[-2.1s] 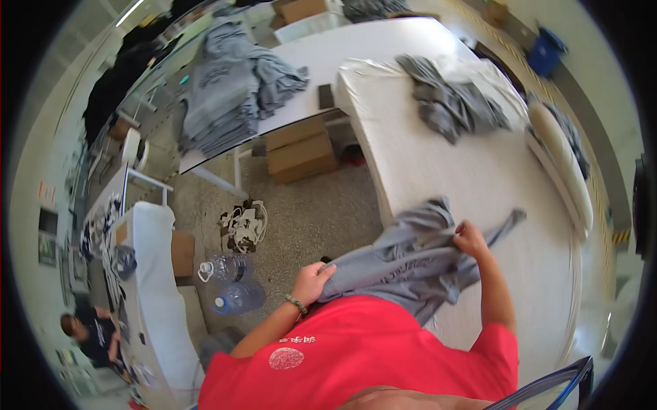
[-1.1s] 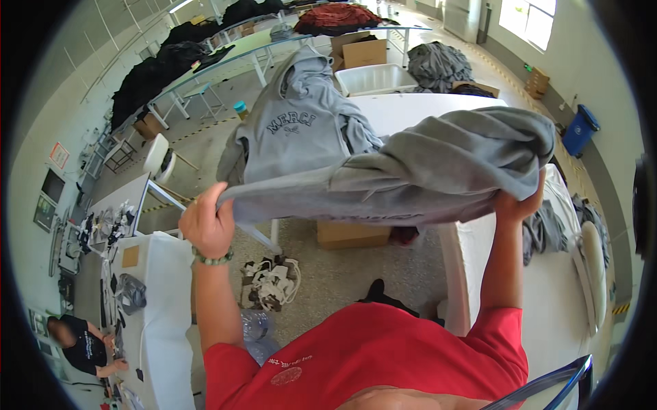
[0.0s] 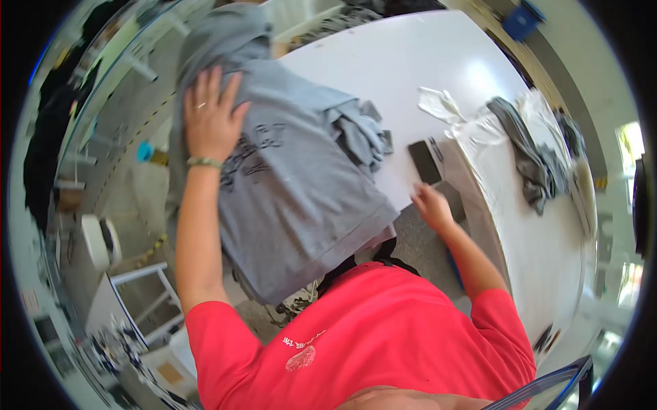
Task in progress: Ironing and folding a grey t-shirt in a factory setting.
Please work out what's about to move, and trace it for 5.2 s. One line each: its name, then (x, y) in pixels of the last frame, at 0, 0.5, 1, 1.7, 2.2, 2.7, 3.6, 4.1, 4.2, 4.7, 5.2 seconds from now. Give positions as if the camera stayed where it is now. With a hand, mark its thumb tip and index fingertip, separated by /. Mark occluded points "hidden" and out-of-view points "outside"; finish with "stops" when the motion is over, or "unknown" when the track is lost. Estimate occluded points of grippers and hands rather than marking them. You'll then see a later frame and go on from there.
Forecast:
grey MERCI hoodie: (282, 174) (222, 126) stops
grey MERCI hoodie: (534, 164) (534, 164) (534, 164) (534, 164) (533, 169) (578, 238) (537, 269) (551, 273) stops
long white fabric strip: (452, 113) (452, 113) (452, 113) (452, 113) (452, 113) (452, 113) (452, 113) (452, 113) (452, 113) (530, 173) (603, 230)
left hand: (242, 102)/(235, 73) (461, 215)/(464, 205) (554, 338)/(564, 333) (582, 260)/(587, 252) (589, 229)/(590, 222) (583, 284)/(587, 275) (489, 272)/(490, 254) (426, 260)/(414, 248) (435, 257)/(426, 246) (451, 249)/(449, 249) (545, 216)/(556, 185)
right hand: (413, 198)/(417, 188) (431, 317)/(429, 322) (477, 292)/(478, 287) (533, 208)/(534, 202) (536, 165)/(536, 161) (606, 278)/(607, 273) (534, 314)/(535, 312) (565, 259)/(568, 253) (558, 238)/(560, 232) (560, 187)/(560, 187) unknown

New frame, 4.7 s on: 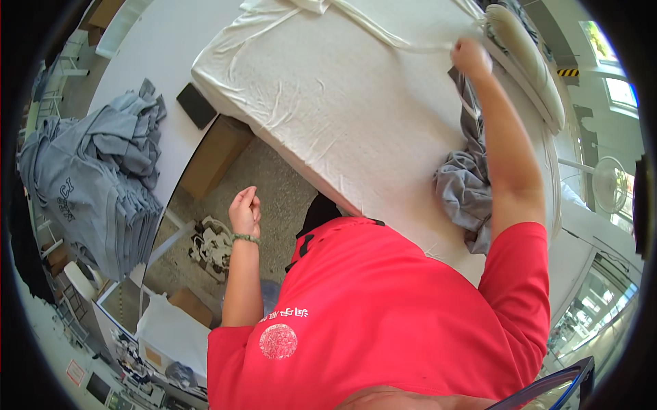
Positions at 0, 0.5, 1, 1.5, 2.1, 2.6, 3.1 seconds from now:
long white fabric strip: (400, 43) (548, 103) (484, 195) (260, 158) (196, 231) hidden hidden
crumpled white fabric piece: (303, 6) (303, 6) (303, 6) (303, 6) (303, 6) (303, 6) outside
left hand: (253, 189)/(255, 188) (377, 98)/(335, 35) (443, 165)/(447, 163) (231, 234)/(235, 231) (161, 317)/(165, 306) (257, 113)/(246, 99) outside

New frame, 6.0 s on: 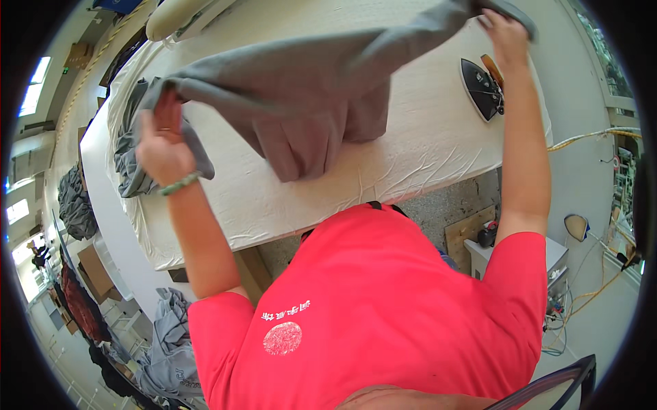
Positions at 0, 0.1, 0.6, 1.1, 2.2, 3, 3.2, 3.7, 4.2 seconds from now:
grey MERCI hoodie: (308, 97) (299, 100) (288, 108) (392, 104) (449, 96) (519, 105) (534, 113) (533, 116) outside
left hand: (138, 124)/(149, 107) (190, 132)/(192, 123) (253, 137)/(250, 136) (401, 70)/(393, 44) (374, 125)/(383, 117) (426, 102)/(429, 94) (472, 149)/(476, 141) (456, 152)/(474, 134) (98, 182)/(69, 171)
right hand: (480, 11)/(483, 3) (429, 35)/(435, 22) (316, 142)/(322, 139) (453, 105)/(442, 96) (537, 88)/(530, 77) (603, 107)/(607, 105) (603, 80)/(603, 78) (603, 72)/(607, 69) outside

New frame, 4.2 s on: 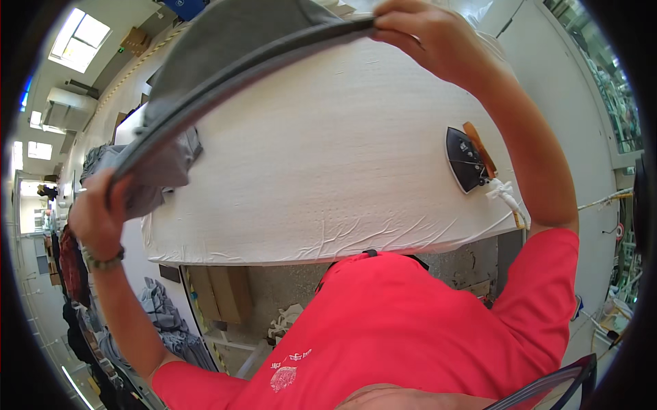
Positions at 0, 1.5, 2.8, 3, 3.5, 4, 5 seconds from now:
grey MERCI hoodie: (221, 77) (314, 186) (314, 174) (308, 175) (318, 197) (301, 208) (308, 185)
left hand: (118, 178)/(105, 168) (330, 208)/(337, 197) (329, 205)/(331, 195) (317, 206)/(321, 196) (273, 212)/(274, 204) (270, 211)/(263, 205) (262, 186)/(266, 177)
right hand: (381, 45)/(380, 24) (416, 158)/(420, 155) (402, 144)/(404, 136) (407, 151)/(405, 140) (424, 162)/(417, 147) (430, 203)/(406, 204) (411, 138)/(407, 133)

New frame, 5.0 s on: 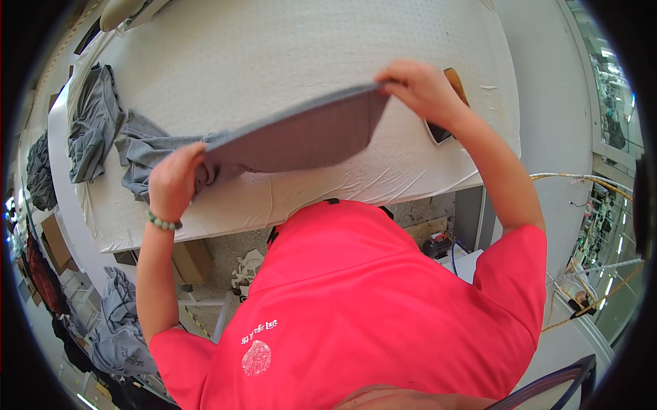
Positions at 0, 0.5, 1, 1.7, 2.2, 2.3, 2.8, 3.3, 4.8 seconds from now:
grey MERCI hoodie: (251, 149) (256, 133) (260, 136) (262, 136) (260, 135) (261, 134) (271, 142) (275, 135) (264, 147)
left hand: (195, 156)/(198, 144) (263, 176)/(270, 167) (325, 151)/(332, 140) (267, 92)/(258, 92) (287, 166)/(289, 157) (280, 170)/(284, 160) (287, 95)/(282, 85) (288, 78)/(280, 76) (306, 189)/(304, 166)
right hand: (388, 86)/(383, 79) (396, 80)/(390, 76) (359, 136)/(354, 124) (319, 138)/(315, 118) (376, 102)/(384, 98) (377, 103)/(385, 102) (351, 143)/(350, 132) (320, 127)/(325, 102) (369, 145)/(361, 130)

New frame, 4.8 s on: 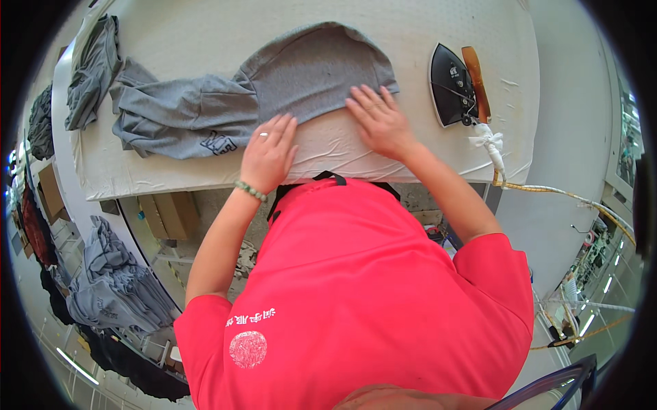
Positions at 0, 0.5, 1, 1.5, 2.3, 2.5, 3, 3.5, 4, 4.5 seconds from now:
grey MERCI hoodie: (251, 102) (258, 101) (255, 105) (255, 105) (255, 105) (251, 105) (235, 111) (248, 101) (249, 103) (187, 118)
black iron with wooden handle: (457, 85) (457, 85) (450, 86) (412, 110) (362, 118) (381, 111) (293, 86) (389, 88) (439, 107) (413, 89)
left hand: (291, 152)/(291, 127) (372, 127)/(371, 90) (375, 134)/(369, 99) (348, 144)/(342, 111) (231, 92)/(222, 77) (263, 68)/(251, 64) (252, 63)/(246, 68) (248, 65)/(244, 67) (358, 105)/(369, 88) (190, 178)/(189, 171)
right hand: (367, 115)/(359, 97) (392, 88)/(399, 94) (465, 85)/(475, 80) (423, 102)/(431, 91) (356, 126)/(376, 103) (381, 105)/(400, 98) (294, 93)/(310, 77) (394, 80)/(409, 82) (455, 99)/(462, 99) (414, 85)/(423, 79)

